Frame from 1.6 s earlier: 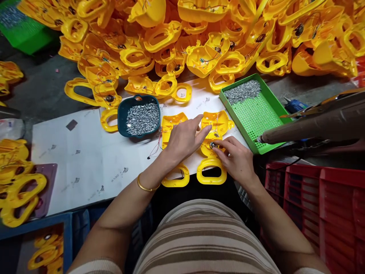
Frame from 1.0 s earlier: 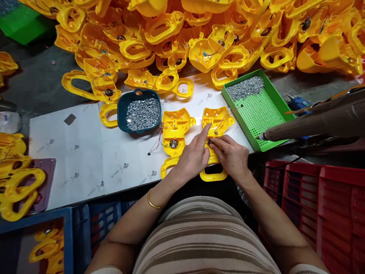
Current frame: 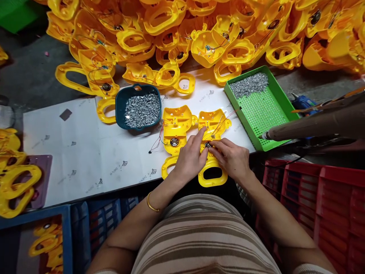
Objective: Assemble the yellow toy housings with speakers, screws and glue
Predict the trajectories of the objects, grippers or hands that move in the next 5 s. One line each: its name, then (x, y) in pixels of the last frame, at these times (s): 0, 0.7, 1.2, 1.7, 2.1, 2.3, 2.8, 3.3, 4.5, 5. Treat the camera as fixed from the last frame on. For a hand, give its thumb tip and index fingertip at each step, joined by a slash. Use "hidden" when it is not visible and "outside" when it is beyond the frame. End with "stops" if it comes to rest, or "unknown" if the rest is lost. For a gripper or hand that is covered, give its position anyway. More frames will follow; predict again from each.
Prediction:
yellow toy housing half with loop handle: (175, 142) (175, 142) (175, 142) (175, 142) (175, 142) (175, 142) (175, 142) (175, 142) (177, 142) (184, 148)
small round speaker with wires: (174, 142) (174, 142) (174, 142) (174, 142) (174, 142) (174, 142) (174, 142) (174, 142) (174, 142) (179, 150)
left hand: (205, 149)/(206, 128) (205, 149)/(205, 127) (203, 146)/(205, 126) (200, 146)/(202, 126) (201, 146)/(204, 127) (204, 147)/(204, 128) (208, 160)/(200, 133) (207, 166)/(204, 141) (173, 164)/(172, 158) (174, 155)/(174, 150)
right hand: (210, 148)/(210, 144) (210, 148)/(210, 144) (209, 148)/(209, 146) (233, 125)/(229, 114) (235, 138)/(233, 137) (220, 154)/(219, 150) (219, 154)/(214, 151) (212, 156)/(210, 155) (226, 162)/(220, 149) (186, 152)/(185, 152)

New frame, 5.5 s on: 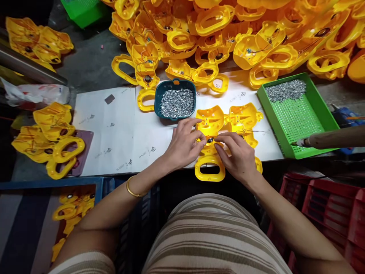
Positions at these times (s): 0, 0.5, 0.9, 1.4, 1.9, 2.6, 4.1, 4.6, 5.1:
left hand: (204, 141)/(204, 143) (203, 141)/(203, 144) (203, 144)/(201, 128) (203, 148)/(205, 127) (206, 145)/(205, 126) (192, 151)/(193, 151) unknown
right hand: (216, 145)/(214, 142) (213, 147)/(211, 141) (211, 146)/(214, 141) (210, 144)/(212, 141) (211, 144)/(212, 143) (211, 146)/(208, 143) (213, 149)/(211, 149) (209, 148)/(208, 148) (209, 149)/(208, 148)

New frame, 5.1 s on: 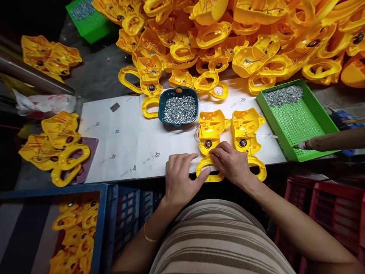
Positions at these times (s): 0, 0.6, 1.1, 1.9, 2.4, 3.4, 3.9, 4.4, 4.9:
yellow toy housing half with loop handle: (210, 145) (212, 145) (213, 146) (216, 144) (219, 146) (218, 150) (215, 154) stops
small round speaker with wires: (208, 143) (208, 143) (210, 144) (212, 144) (214, 144) (214, 148) (211, 153) stops
left hand: (206, 167)/(198, 157) (210, 164)/(205, 166) (201, 137)/(195, 137) (217, 137)/(215, 131) (211, 133)/(214, 125) (216, 131)/(218, 125) (215, 133)/(216, 129) (213, 135)/(214, 133) (213, 135)/(213, 135)
right hand: (212, 153)/(212, 152) (214, 165)/(211, 154) (223, 149)/(215, 142) (220, 127)/(218, 128) (218, 128)/(214, 128) (218, 126)/(220, 132) (224, 134)/(219, 134) (223, 135)/(216, 132) (222, 138)/(215, 135)

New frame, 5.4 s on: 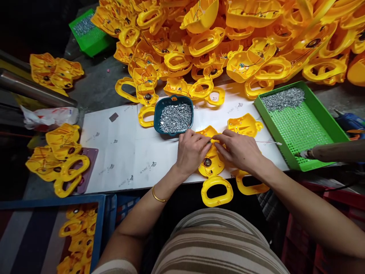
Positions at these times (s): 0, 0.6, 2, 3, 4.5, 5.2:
grey electric screwdriver: (338, 151) (338, 151) (338, 151) outside (292, 111) (285, 111)
right hand: (216, 143)/(214, 140) (216, 147)/(211, 142) outside outside (226, 134)/(219, 115) (228, 130)/(227, 117)

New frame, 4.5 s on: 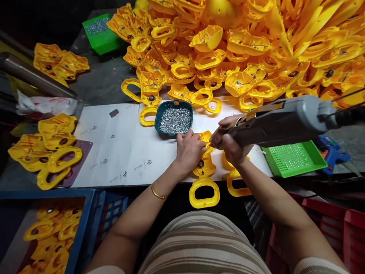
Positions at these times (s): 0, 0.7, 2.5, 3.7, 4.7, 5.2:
yellow toy housing half with loop handle: (235, 163) (235, 163) (235, 163) (240, 157) (244, 156) (240, 157)
grey electric screwdriver: (274, 124) (268, 123) (273, 110) outside outside outside
left hand: (205, 147)/(203, 149) (209, 147)/(207, 148) (206, 149)/(204, 150) (236, 139)/(234, 143) (238, 140)/(237, 144) (234, 145)/(238, 138)
right hand: (221, 136)/(217, 121) (224, 133)/(223, 123) (236, 127)/(233, 115) outside outside/(364, 146) (361, 152)/(358, 144)

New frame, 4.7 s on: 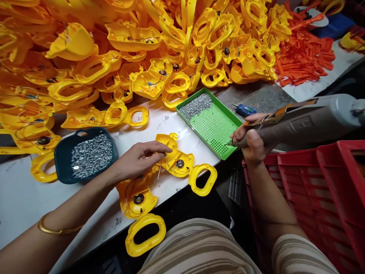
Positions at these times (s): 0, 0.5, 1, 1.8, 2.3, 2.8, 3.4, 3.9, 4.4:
grey electric screwdriver: (299, 124) (289, 123) (273, 134) (203, 120) (206, 116) (211, 116) (218, 126) (222, 120) (203, 108)
left hand: (166, 153)/(172, 154) (168, 157)/(172, 146) (167, 159)/(173, 150) (170, 153)/(169, 146) (171, 148)/(173, 148) (173, 147)/(175, 140) (172, 144)/(174, 140) (172, 143)/(176, 134) (172, 144)/(175, 134)
right hand: (248, 131)/(248, 121) (246, 128)/(245, 120) (250, 132)/(242, 133) (178, 130)/(180, 116) (179, 125)/(182, 114) (186, 125)/(188, 113) (195, 131)/(194, 122) (195, 127)/(199, 116) (173, 121)/(176, 109)

